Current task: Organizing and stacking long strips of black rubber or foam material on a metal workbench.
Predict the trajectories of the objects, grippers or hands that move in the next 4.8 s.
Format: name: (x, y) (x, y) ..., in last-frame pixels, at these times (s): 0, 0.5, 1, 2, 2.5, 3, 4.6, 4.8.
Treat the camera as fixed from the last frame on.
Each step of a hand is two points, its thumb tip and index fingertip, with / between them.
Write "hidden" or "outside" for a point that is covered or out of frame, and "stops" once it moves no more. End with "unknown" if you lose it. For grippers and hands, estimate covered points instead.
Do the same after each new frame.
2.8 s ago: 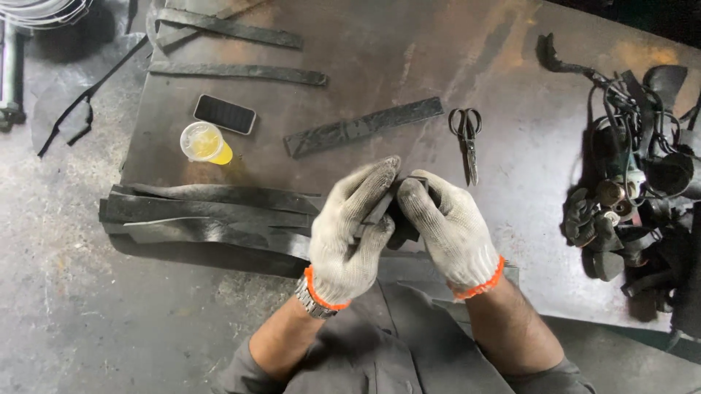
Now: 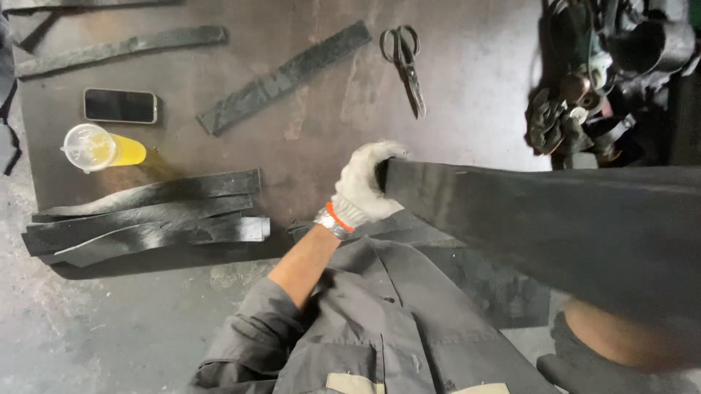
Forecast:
bundle of black rubber strips: (537, 224) (411, 202) (398, 209) (277, 267) stops
long black rubber strip: (164, 234) (164, 234) (164, 234) (164, 234) (179, 240) (167, 238) outside (228, 270)
long black rubber strip: (153, 193) (153, 193) (153, 193) (153, 193) (153, 193) (179, 202) (135, 231) (141, 235)
left hand: (409, 190)/(395, 149) (321, 242)/(317, 210) (325, 245)/(317, 215) (320, 240)/(304, 215) (286, 223)/(287, 216) (258, 224)/(250, 207) (118, 390)/(113, 380) (197, 263)/(200, 252)

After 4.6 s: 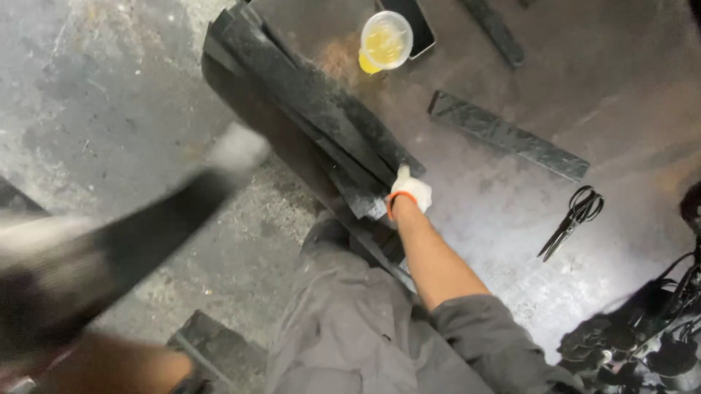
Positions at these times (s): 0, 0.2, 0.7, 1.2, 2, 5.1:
long black rubber strip: (131, 241) (361, 231) (339, 267) (314, 307) (565, 385) outside
long black rubber strip: (323, 104) (325, 115) (402, 138) outside outside outside
left hand: (177, 211)/(174, 192) (364, 210)/(359, 194) (387, 229)/(387, 208) (308, 291)/(322, 278) outside outside/(645, 385)
right hand: (402, 167)/(407, 193) (406, 170)/(411, 187) (454, 157)/(452, 142) (643, 388)/(673, 376) outside unknown

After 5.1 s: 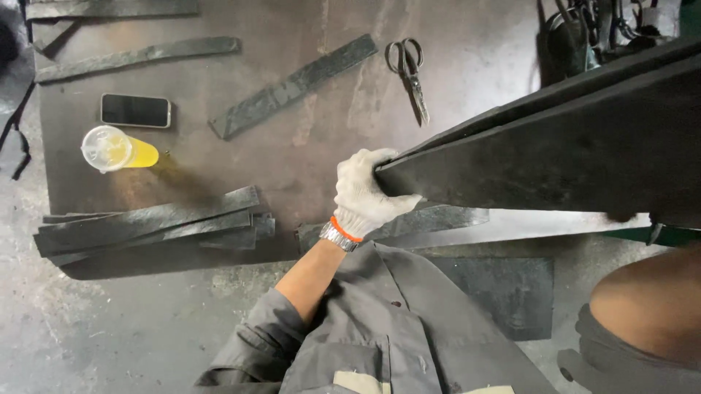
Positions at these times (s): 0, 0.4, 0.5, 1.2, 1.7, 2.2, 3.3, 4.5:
long black rubber strip: (548, 162) (509, 168) (472, 187) (418, 216) (410, 210) (402, 212) (360, 220) (322, 227)
long black rubber strip: (542, 115) (506, 153) (467, 180) (409, 219) (396, 217) (392, 219) (365, 225) hidden
long black rubber strip: (148, 221) (148, 221) (148, 221) (148, 221) (148, 221) (148, 221) (148, 221) (167, 228)
left hand: (416, 192)/(393, 157) (359, 222)/(353, 178) (346, 236)/(347, 196) (335, 249)/(333, 221) (360, 248)/(361, 211) (379, 242)/(378, 209) (321, 239)/(320, 221) (246, 242)/(241, 224)

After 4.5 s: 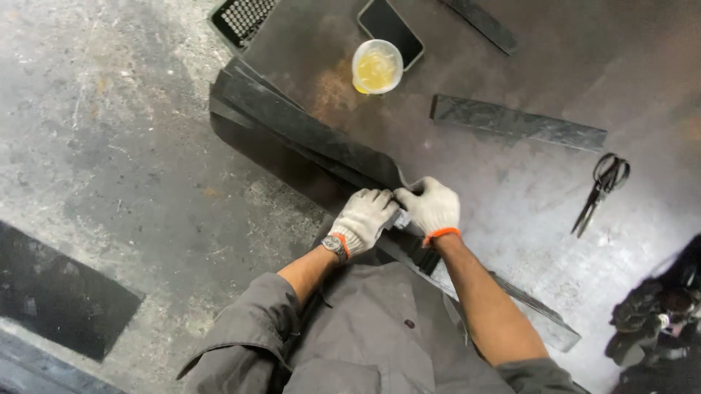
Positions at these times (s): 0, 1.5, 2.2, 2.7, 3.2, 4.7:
long black rubber strip: (318, 137) (268, 111) (190, 136) (136, 161) (61, 196) (348, 101)
long black rubber strip: (323, 156) (300, 140) (351, 136) (439, 198) (517, 198) outside
left hand: (383, 223)/(393, 205) (242, 117)/(248, 109) (106, 168)/(102, 160) unknown
right hand: (398, 189)/(413, 189) (313, 158)/(310, 135) (402, 124)/(396, 129) (623, 139)/(610, 149) (686, 206)/(674, 207) outside

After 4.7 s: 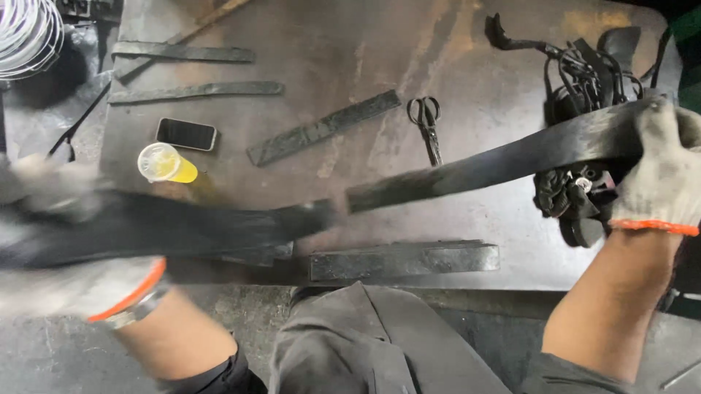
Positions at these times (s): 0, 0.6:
long black rubber strip: (186, 228) (358, 148)
long black rubber strip: (504, 162) (498, 136)
left hand: (106, 204)/(143, 156) (421, 204)/(373, 102)
right hand: (649, 111)/(644, 106) (546, 102)/(544, 95)

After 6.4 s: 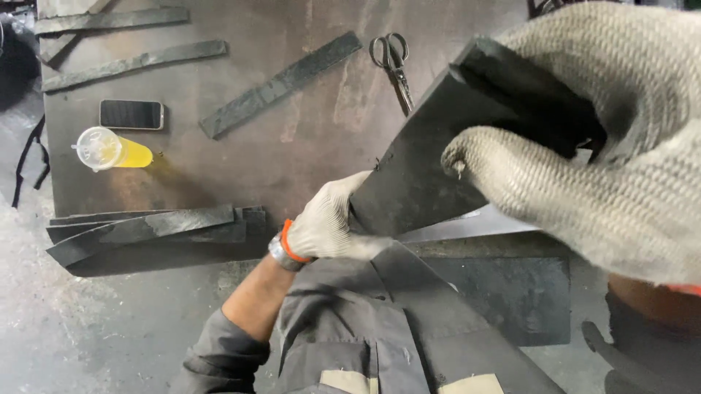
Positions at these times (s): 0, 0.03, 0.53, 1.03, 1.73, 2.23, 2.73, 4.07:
long black rubber strip: (444, 153) (437, 157) (453, 173) (465, 170) (390, 223) (385, 226) stops
long black rubber strip: (451, 144) (444, 148) (452, 163) (465, 162) (390, 218) (384, 222) hidden hidden
long black rubber strip: (148, 228) (148, 228) (148, 228) (148, 228) (148, 228) (148, 228) (148, 228) (344, 130)
left hand: (383, 245)/(392, 182) (384, 239)/(385, 177) (394, 232)/(375, 165) (311, 231)/(303, 188) (306, 261)/(306, 227) (317, 262)/(304, 225) (290, 244)/(270, 228) (261, 187)/(251, 159)
right hand: (469, 157)/(480, 82) (464, 160)/(471, 87) (456, 181)/(454, 68) (576, 151)/(568, 131) (477, 206)/(481, 198) (473, 212)/(487, 198) (341, 193)/(348, 183) (539, 111)/(545, 97)

